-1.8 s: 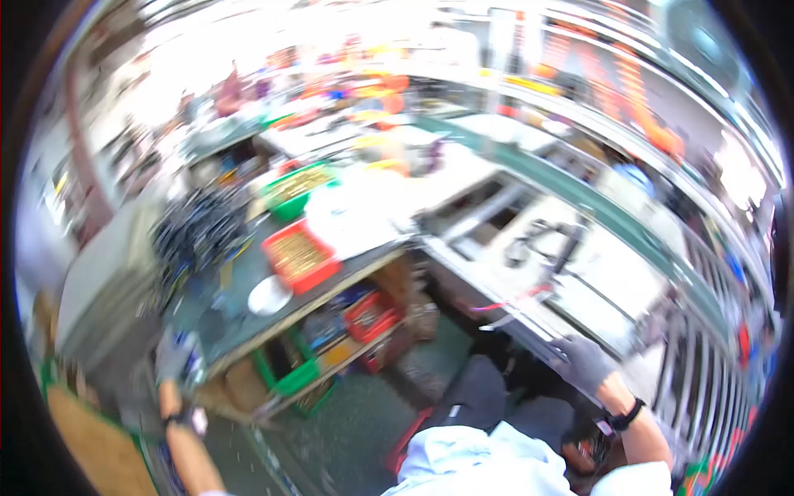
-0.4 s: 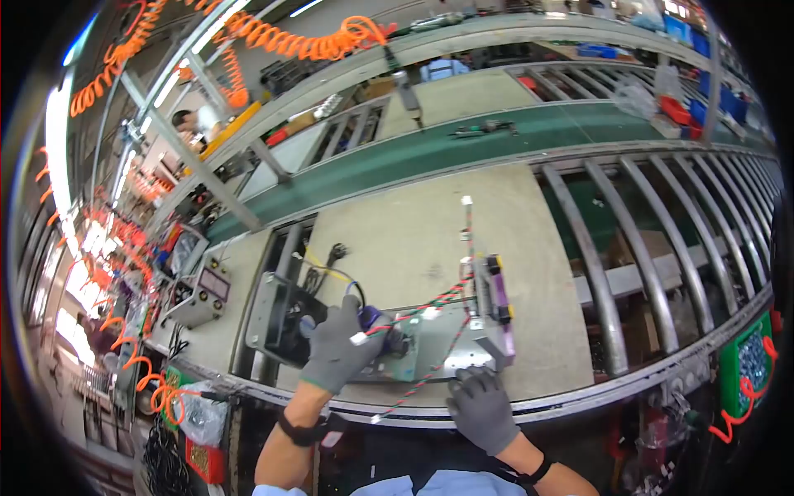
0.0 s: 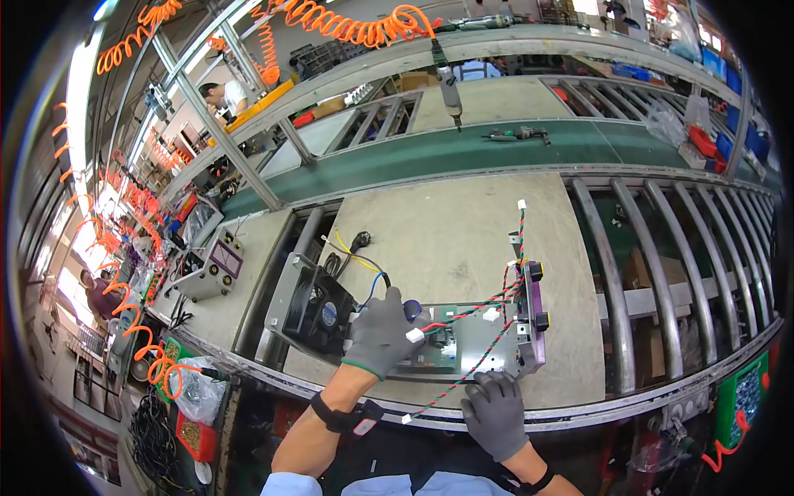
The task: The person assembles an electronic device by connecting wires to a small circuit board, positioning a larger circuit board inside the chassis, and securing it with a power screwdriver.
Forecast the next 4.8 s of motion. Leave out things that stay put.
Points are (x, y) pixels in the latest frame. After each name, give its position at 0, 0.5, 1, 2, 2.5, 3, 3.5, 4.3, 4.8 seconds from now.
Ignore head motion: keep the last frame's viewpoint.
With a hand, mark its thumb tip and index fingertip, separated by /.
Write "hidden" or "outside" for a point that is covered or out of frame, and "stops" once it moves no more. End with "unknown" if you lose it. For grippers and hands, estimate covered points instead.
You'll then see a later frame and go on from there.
pneumatic screwdriver: (449, 92) (449, 92) (449, 92) (449, 92) (449, 92) hidden hidden (427, 331) (453, 357)
left hand: (425, 320)/(394, 311) (424, 325)/(396, 316) (419, 319)/(398, 307) (424, 322)/(417, 312) (399, 405)/(393, 378) unknown
right hand: (468, 401)/(473, 389) (465, 402)/(469, 390) (465, 399)/(466, 390) (461, 407)/(457, 396) (438, 108)/(469, 73) unknown

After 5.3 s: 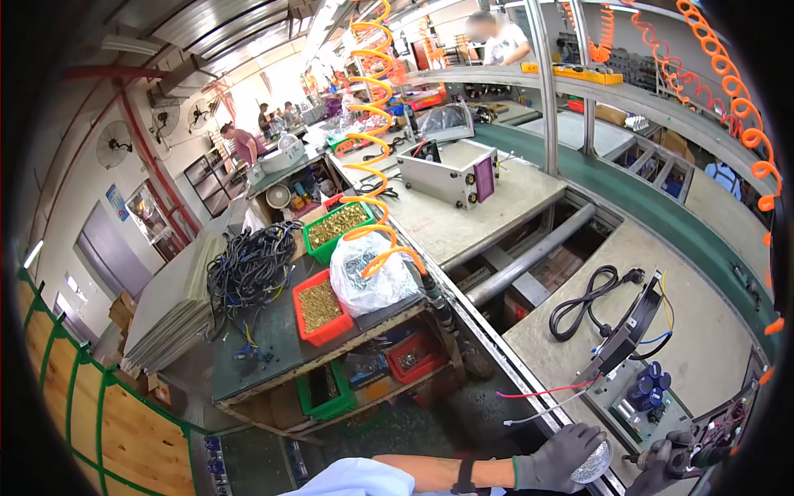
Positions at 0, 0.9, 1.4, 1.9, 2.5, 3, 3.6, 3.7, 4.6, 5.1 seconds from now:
pneumatic screwdriver: (680, 459) (676, 469) (672, 455) (666, 444) (679, 390) (676, 377) (670, 435) (669, 434) (712, 422) (709, 422)
left hand: (578, 485)/(602, 437) (589, 479)/(610, 445) stops
right hand: (662, 442)/(674, 435) (655, 448)/(666, 440) (642, 434)/(657, 425) (635, 427)/(648, 418) (648, 375)/(661, 364) (644, 367)/(653, 359) (643, 419)/(654, 411) (642, 419)/(652, 412) (689, 408)/(700, 399) (685, 410)/(695, 402)

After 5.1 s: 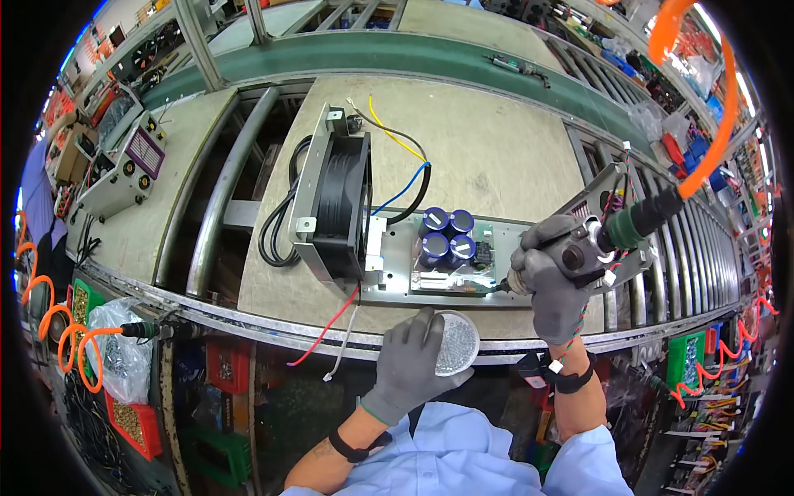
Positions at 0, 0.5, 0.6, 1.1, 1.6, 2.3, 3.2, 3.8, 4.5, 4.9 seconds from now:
pneumatic screwdriver: (581, 250) (534, 303) (522, 299) (507, 292) (571, 162) (574, 190) (505, 266) (428, 127) hidden outside
right hand: (524, 254)/(534, 238) (468, 301)/(478, 278) (459, 301)/(467, 280) (454, 298)/(463, 281) (529, 162)/(538, 147) (522, 188)/(529, 171) (443, 276)/(456, 237) (411, 147)/(413, 132) outside outside

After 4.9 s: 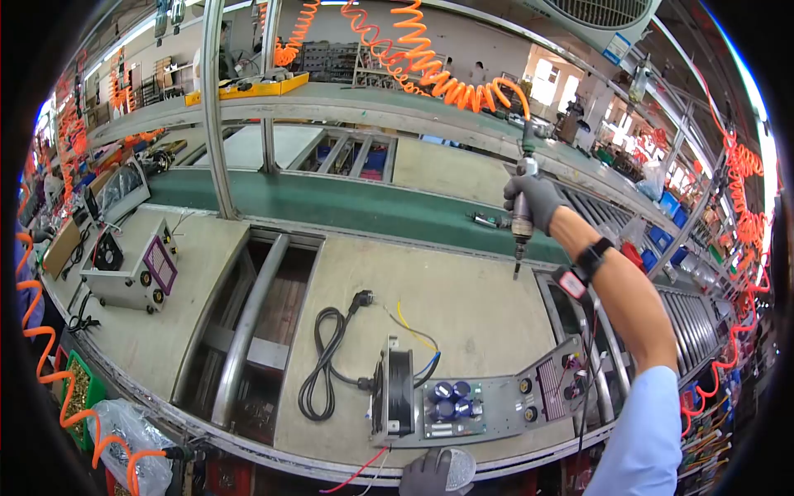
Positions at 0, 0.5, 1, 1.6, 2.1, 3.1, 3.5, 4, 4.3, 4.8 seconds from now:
pneumatic screwdriver: (525, 198) (496, 181) (483, 173) stops
black power cord with colored wire ends: (324, 363) (324, 363) (324, 363) (326, 357) (324, 356) (312, 350) (314, 335) (287, 303) (346, 304) (344, 325)
right hand: (510, 184)/(511, 187) (481, 175)/(484, 177) (438, 339)/(442, 330) (449, 350)/(455, 355) (456, 353)/(456, 368) (441, 389)/(447, 382) (444, 391)/(441, 376) (435, 393)/(433, 388) (444, 390)/(440, 384) (430, 443)/(429, 442)

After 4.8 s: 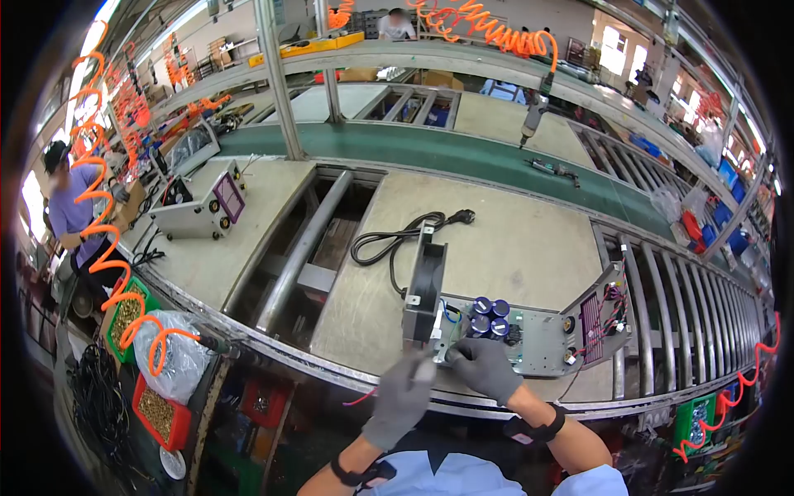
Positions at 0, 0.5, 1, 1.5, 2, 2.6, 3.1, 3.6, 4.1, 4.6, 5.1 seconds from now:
left hand: (421, 363)/(424, 360) (446, 343)/(456, 350) (435, 338)/(450, 341) (464, 349)/(453, 354) (467, 345)/(462, 361) (463, 347)/(460, 360) (463, 347)/(462, 361) (463, 347)/(462, 361) (463, 348)/(462, 359) (448, 369)/(443, 357) (441, 369)/(440, 359)
right hand: (453, 353)/(454, 355) (485, 293)/(485, 294) (454, 323)/(462, 326) (466, 381)/(460, 396) (460, 374)/(464, 392) (457, 380)/(462, 396) (458, 384)/(458, 401) (457, 382)/(452, 396) (456, 380)/(459, 391) (466, 359)/(470, 368) (492, 341)/(493, 341)

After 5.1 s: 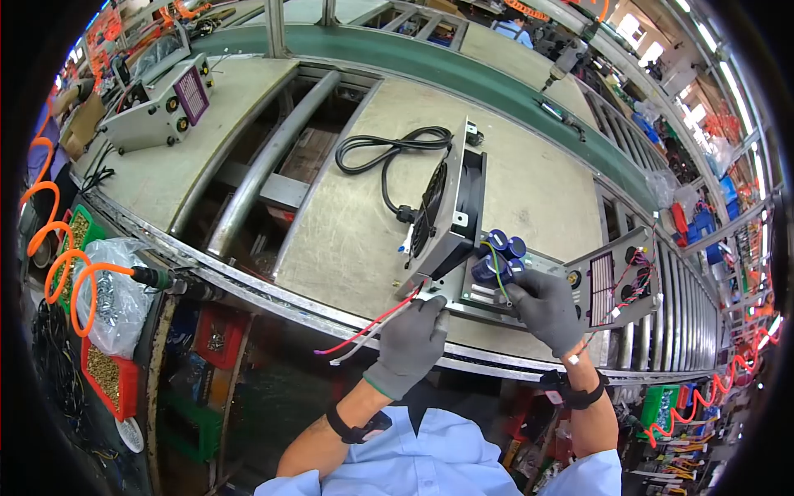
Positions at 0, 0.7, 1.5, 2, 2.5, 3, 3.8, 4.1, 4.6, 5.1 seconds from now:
left hand: (442, 315)/(441, 301) (441, 314)/(442, 301) (443, 314)/(442, 301) (442, 315)/(443, 301) (443, 313)/(445, 302) (441, 311)/(443, 301) (445, 310)/(444, 300) (444, 317)/(444, 301) (464, 292)/(477, 266) (455, 301)/(473, 273)
right hand: (510, 287)/(509, 287) (500, 315)/(498, 315) (508, 302)/(509, 296) (506, 304)/(506, 295) (505, 303)/(510, 298) (510, 304)/(508, 296) (507, 312)/(502, 299) (504, 311)/(509, 299) (501, 317)/(498, 306) (480, 200)/(480, 199)

